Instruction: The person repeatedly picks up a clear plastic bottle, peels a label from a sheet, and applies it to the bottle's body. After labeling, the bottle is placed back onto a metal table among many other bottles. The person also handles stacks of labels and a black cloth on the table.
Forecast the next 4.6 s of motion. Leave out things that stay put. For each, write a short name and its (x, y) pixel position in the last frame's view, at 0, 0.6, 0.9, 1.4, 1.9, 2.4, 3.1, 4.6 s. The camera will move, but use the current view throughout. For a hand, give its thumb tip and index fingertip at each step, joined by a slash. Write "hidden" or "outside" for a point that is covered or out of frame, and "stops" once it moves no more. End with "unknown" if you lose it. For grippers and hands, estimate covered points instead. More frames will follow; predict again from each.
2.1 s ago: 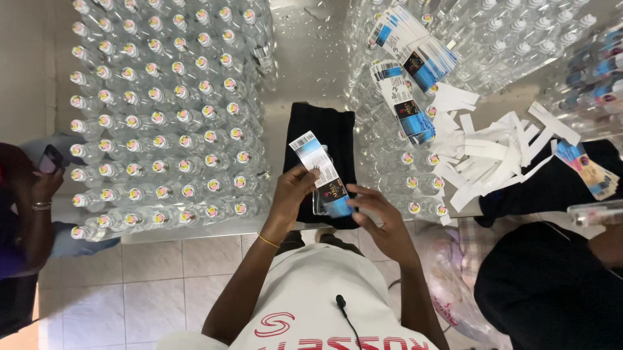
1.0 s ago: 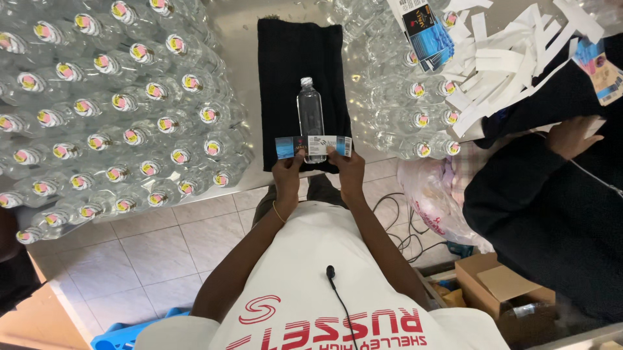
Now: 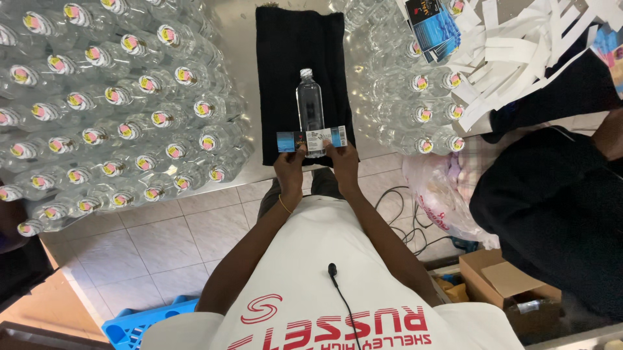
clear plastic bottle: (311, 111) (311, 130) (326, 131) (346, 109) (271, 50) outside outside outside
blue, black and white label: (311, 140) (333, 152) (338, 160) (333, 126) (275, 66) hidden hidden hidden
clear plastic bottle: hidden hidden hidden hidden hidden hidden outside (331, 126)
left hand: (306, 145)/(303, 150) (313, 127)/(297, 116) (342, 129)/(317, 120) (343, 169)/(310, 137) (302, 90)/(254, 65) (310, 92)/(296, 73) (373, 6)/outside (321, 106)/(298, 91)
right hand: (325, 139)/(327, 143) (332, 176)/(364, 133) (331, 161)/(351, 124) (315, 151)/(328, 100) (264, 85)/(272, 48) outside (397, 9)/outside (458, 31)/(467, 26)

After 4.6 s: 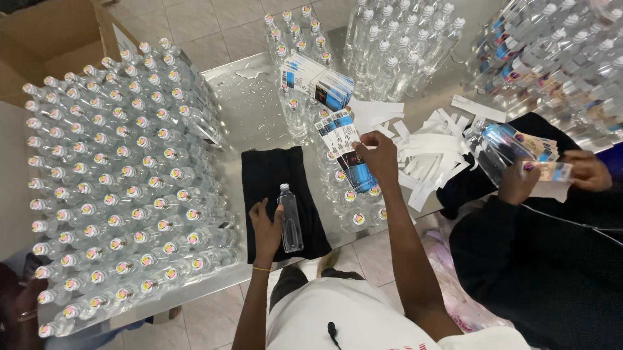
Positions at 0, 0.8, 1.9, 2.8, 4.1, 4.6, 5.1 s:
blue, black and white label: (350, 151) (255, 207) (248, 212) (258, 214) (282, 180) (247, 202) (277, 205)
left hand: (280, 206)/(266, 199) (250, 210)/(256, 211) (235, 214)/(241, 203) (251, 206)/(252, 198) (244, 206)/(232, 190) (245, 215)/(233, 200) (249, 210)/(238, 201)
right hand: (354, 144)/(361, 140) (250, 224)/(255, 201) (239, 226)/(239, 199) (254, 214)/(254, 199) (319, 175)/(328, 165) (242, 216)/(235, 199) (297, 193)/(293, 186)

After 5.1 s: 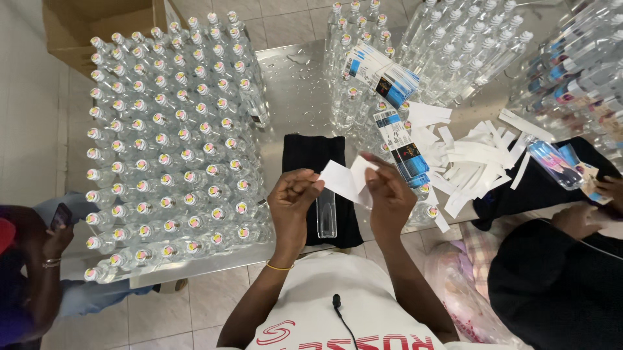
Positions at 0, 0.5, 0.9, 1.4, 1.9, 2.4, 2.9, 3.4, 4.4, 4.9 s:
blue, black and white label: (349, 182) (354, 199) (379, 187) (430, 204) (479, 197) (534, 216) (346, 182) (318, 196) (322, 226) (323, 226)
white backing paper strip: hidden hidden hidden (424, 189) (472, 183) (465, 110) hidden hidden hidden hidden
left hand: (320, 183)/(310, 173) (347, 179)/(338, 153) (372, 218)/(366, 181) (426, 163)/(441, 173) (486, 166)/(495, 183) (473, 115)/(460, 105) (343, 175)/(339, 183) (310, 193)/(309, 203) (312, 229)/(310, 228) (316, 228)/(311, 228)
right hand: (371, 173)/(368, 165) (363, 185)/(366, 170) (389, 185)/(390, 182) (453, 198)/(450, 195) (489, 202)/(489, 199) (553, 229)/(551, 225) (375, 211)/(367, 206) (348, 213)/(341, 206) (331, 222)/(334, 229) (330, 225)/(333, 229)

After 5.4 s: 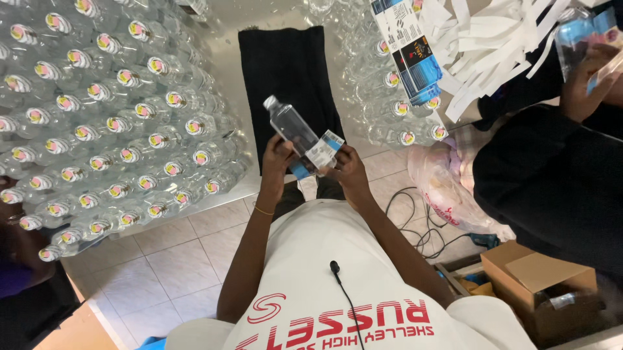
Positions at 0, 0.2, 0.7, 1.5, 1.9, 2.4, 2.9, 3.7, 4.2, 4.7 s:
clear plastic bottle: (297, 132) (296, 140) (313, 110) (260, 75) (194, 22) (185, 11) stops
blue, black and white label: (317, 156) (321, 155) (316, 145) (262, 93) hidden hidden hidden hidden hidden hidden
clear plastic bottle: hidden hidden hidden hidden hidden outside (292, 5) (302, 122) (293, 138) (293, 138)
blue, black and white label: hidden hidden hidden hidden hidden hidden (399, 35) (409, 50) (320, 137) (357, 121)
left hand: (292, 139)/(285, 129) (307, 131)/(290, 121) (320, 147)/(276, 110) (279, 109)/(240, 98) (283, 119)/(259, 101) outside (308, 10)/outside (320, 101)/(278, 93) (291, 137)/(291, 128) (314, 178)/(289, 142)
right hand: (321, 171)/(337, 145) (331, 167)/(358, 134) (317, 157)/(319, 120) (257, 103)/(259, 75) (195, 39)/(199, 7) (375, 45)/(386, 32) (399, 49)/(416, 28) (408, 76)/(421, 64) (323, 179)/(341, 146) (371, 115)/(377, 92)

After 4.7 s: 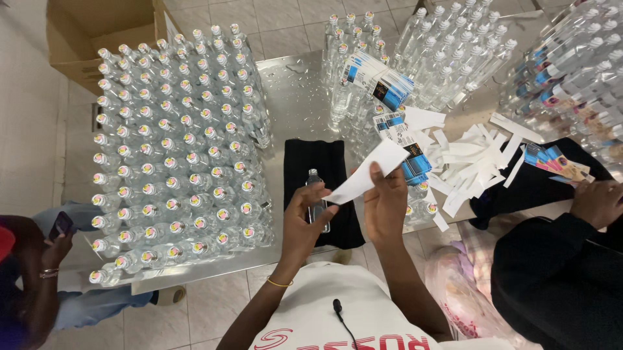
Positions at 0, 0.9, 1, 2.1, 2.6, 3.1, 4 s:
blue, black and white label: (367, 172) (330, 179) (329, 178) (341, 179) (342, 182) (338, 169) (382, 188)
left hand: (337, 208)/(321, 183) (315, 186)/(309, 170) (315, 186)/(310, 170) (325, 172)/(322, 159) (329, 177)/(327, 169) (300, 165)/(297, 159) (373, 184)/(375, 178)
right hand: (375, 165)/(380, 156) (318, 190)/(332, 164) (318, 189)/(334, 161) (341, 177)/(344, 156) (340, 182)/(340, 169) (375, 164)/(379, 159) (380, 182)/(375, 183)

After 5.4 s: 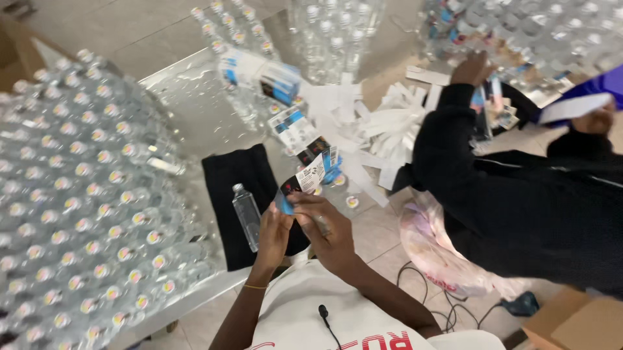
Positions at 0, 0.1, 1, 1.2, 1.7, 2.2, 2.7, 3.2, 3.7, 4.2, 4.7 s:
clear plastic bottle: (248, 218) (248, 218) (248, 218) (248, 218) (248, 218) (247, 214) (239, 224) (232, 216) (244, 207) (209, 194) (163, 181)
blue, black and white label: (309, 178) (280, 183) (254, 234) (256, 234) (254, 234) (256, 235) (263, 238) (248, 237) (246, 226) (214, 205) hidden
left hand: (272, 199)/(297, 206) (239, 219)/(269, 219) (242, 242)/(246, 244) (246, 240)/(251, 250) (242, 243)/(247, 257) (251, 245)/(254, 248) (243, 221)/(231, 217) (239, 224)/(210, 202) (261, 234)/(222, 218) (234, 221)/(206, 221) (228, 187)/(215, 184)
right hand: (301, 214)/(292, 207) (259, 228)/(252, 216) (259, 230)/(266, 236) (259, 228)/(266, 235) (258, 231)/(265, 236) (246, 243)/(267, 224) (267, 254)/(292, 212) (247, 249)/(244, 212) (238, 247)/(234, 217) (209, 211)/(221, 185) (175, 183)/(178, 150)

